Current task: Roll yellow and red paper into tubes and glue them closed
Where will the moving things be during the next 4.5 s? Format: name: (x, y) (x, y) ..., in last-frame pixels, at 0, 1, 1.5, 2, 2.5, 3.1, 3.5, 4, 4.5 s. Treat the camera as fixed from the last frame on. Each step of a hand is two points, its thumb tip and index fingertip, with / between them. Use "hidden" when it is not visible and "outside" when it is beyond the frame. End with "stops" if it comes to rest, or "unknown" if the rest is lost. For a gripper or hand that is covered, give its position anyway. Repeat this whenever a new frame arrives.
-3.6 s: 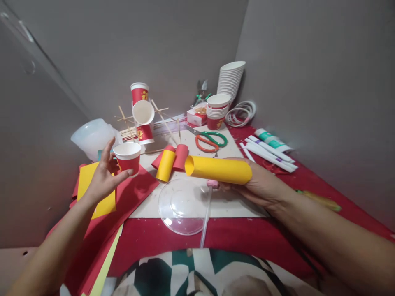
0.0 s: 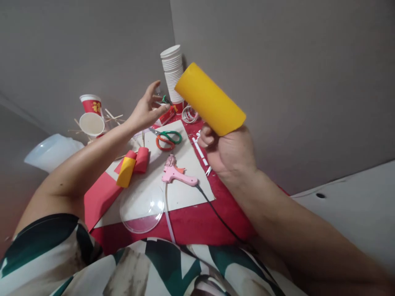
long yellow paper tube: (210, 99) (154, 176) (161, 176) (149, 185) (145, 192) (150, 184) (152, 180) (142, 162) (148, 166)
short yellow paper tube: (126, 171) (121, 176) (116, 186) (112, 181) stops
left hand: (167, 108)/(160, 84) (123, 185)/(117, 163) (115, 189)/(108, 174) (120, 197)/(121, 179) (143, 199)/(141, 198) (146, 188)/(145, 190) (144, 186)/(144, 184) (137, 171)/(139, 169) (139, 176)/(142, 171)
right hand: (208, 125)/(213, 120) (155, 180)/(155, 175) (164, 184)/(159, 170) (157, 189)/(153, 180) (157, 192)/(152, 190) (158, 187)/(156, 187) (154, 182)/(157, 180) (172, 184)/(177, 178) (176, 186)/(181, 176)

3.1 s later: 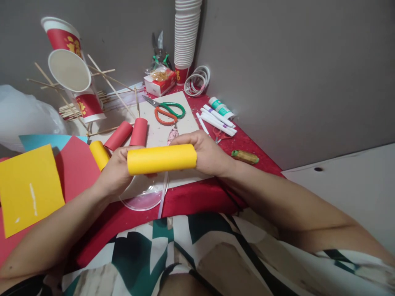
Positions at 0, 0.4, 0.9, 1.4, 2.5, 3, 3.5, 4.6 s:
long yellow paper tube: (162, 159) (163, 153) (143, 134) (149, 140) (156, 144) hidden hidden (152, 150)
pink hot glue gun: (173, 136) (173, 136) (173, 152) (172, 155) (170, 162) stops
left hand: (157, 163)/(154, 166) (152, 161)/(150, 159) (136, 146)/(138, 143) (136, 152)/(141, 146) (140, 155)/(146, 148) (93, 133)/(96, 117) outside (100, 182)/(103, 168)
right hand: (173, 161)/(170, 161) (169, 156)/(169, 154) (178, 160)/(182, 153) (178, 163)/(182, 152) unknown

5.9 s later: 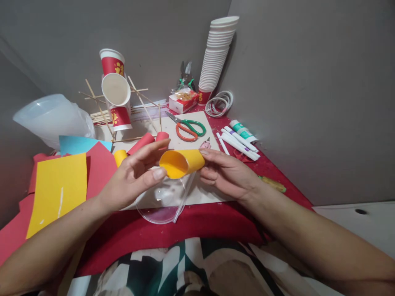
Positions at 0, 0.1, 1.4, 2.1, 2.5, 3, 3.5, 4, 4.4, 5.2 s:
long yellow paper tube: (183, 162) (185, 162) (189, 163) (206, 145) (205, 157) (204, 160) (204, 163) (203, 162) (204, 161) (251, 133)
yellow paper sheet: (59, 192) (59, 192) (59, 192) (59, 192) (61, 193) (64, 195) (72, 197) (78, 198) (76, 194) (178, 182)
left hand: (170, 175)/(172, 144) (174, 182)/(171, 138) (194, 188)/(188, 167) (181, 163)/(177, 151) (130, 144)/(125, 132) (53, 176)/(39, 168) (62, 178)/(54, 178) (70, 179)/(64, 178) (56, 175)/(49, 179) (157, 151)/(158, 149)
right hand: (198, 155)/(201, 158) (199, 154)/(202, 157) (187, 173)/(189, 155) (202, 150)/(207, 141) (196, 162)/(200, 149) unknown

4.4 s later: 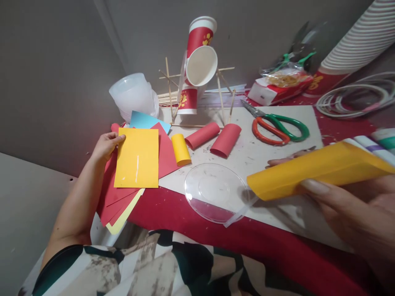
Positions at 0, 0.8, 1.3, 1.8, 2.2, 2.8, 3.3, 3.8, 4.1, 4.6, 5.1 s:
long yellow paper tube: (320, 170) hidden (364, 179) (333, 178) (340, 182) (346, 183) (342, 183) (351, 199) (361, 203) (361, 197) (391, 143)
yellow paper sheet: (138, 158) (260, 182) (284, 217) (263, 218) (264, 218) (265, 218) (266, 218) (274, 224) (277, 223) (275, 220) (226, 195)
left hand: (126, 138)/(121, 140) (238, 139)/(239, 137) (275, 171)/(296, 164) (266, 184)/(301, 168) (282, 183)/(302, 174) (272, 182)/(318, 169) (268, 186)/(310, 157) (272, 189)/(314, 162) (269, 184)/(311, 155) (271, 173)/(296, 154) (227, 152)/(240, 137)
right hand: (293, 175)/(290, 161) outside (317, 189)/(374, 151) (289, 189)/(336, 154) (283, 186)/(325, 153) (284, 187)/(330, 155) (281, 184)/(323, 152) (275, 188)/(321, 160) (280, 190)/(331, 163) (283, 189)/(335, 160) outside/(372, 133)

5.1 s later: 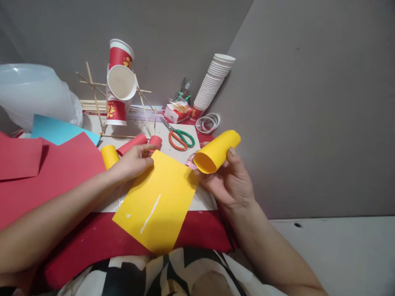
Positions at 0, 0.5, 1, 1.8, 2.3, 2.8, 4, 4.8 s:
long yellow paper tube: (217, 151) (195, 159) (185, 158) (175, 158) (177, 160) (182, 156) (170, 163) (172, 164)
left hand: (153, 163)/(161, 149) (181, 182)/(184, 160) (159, 162)/(173, 151) (162, 167)/(173, 152) (170, 175)/(183, 159) (176, 183)/(189, 163) (177, 163)/(174, 165) (179, 163)/(176, 165)
right hand: (227, 146)/(211, 146) (197, 159)/(188, 156) (210, 149)/(206, 151) (174, 181)/(190, 191) (184, 174)/(185, 183) (197, 166)/(195, 179) (189, 172)/(181, 168) (191, 168)/(180, 159)

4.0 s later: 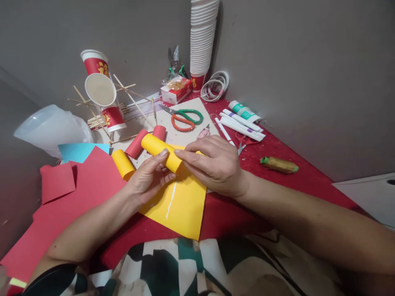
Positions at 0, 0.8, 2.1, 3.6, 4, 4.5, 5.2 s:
long yellow paper tube: (163, 153) (166, 154) (178, 151) (173, 141) (173, 141) (177, 130) (139, 132)
left hand: (170, 151)/(171, 153) (171, 151)/(173, 152) (161, 142)/(163, 155) (162, 149)/(169, 149) (162, 149)/(165, 151) (147, 140)/(139, 127) (137, 129)/(137, 129)
right hand: (185, 157)/(174, 155) (189, 151)/(173, 146) (203, 144)/(182, 140) (188, 140)/(186, 143) (186, 142)/(186, 145) (192, 131)/(191, 134) (191, 140)/(190, 133)

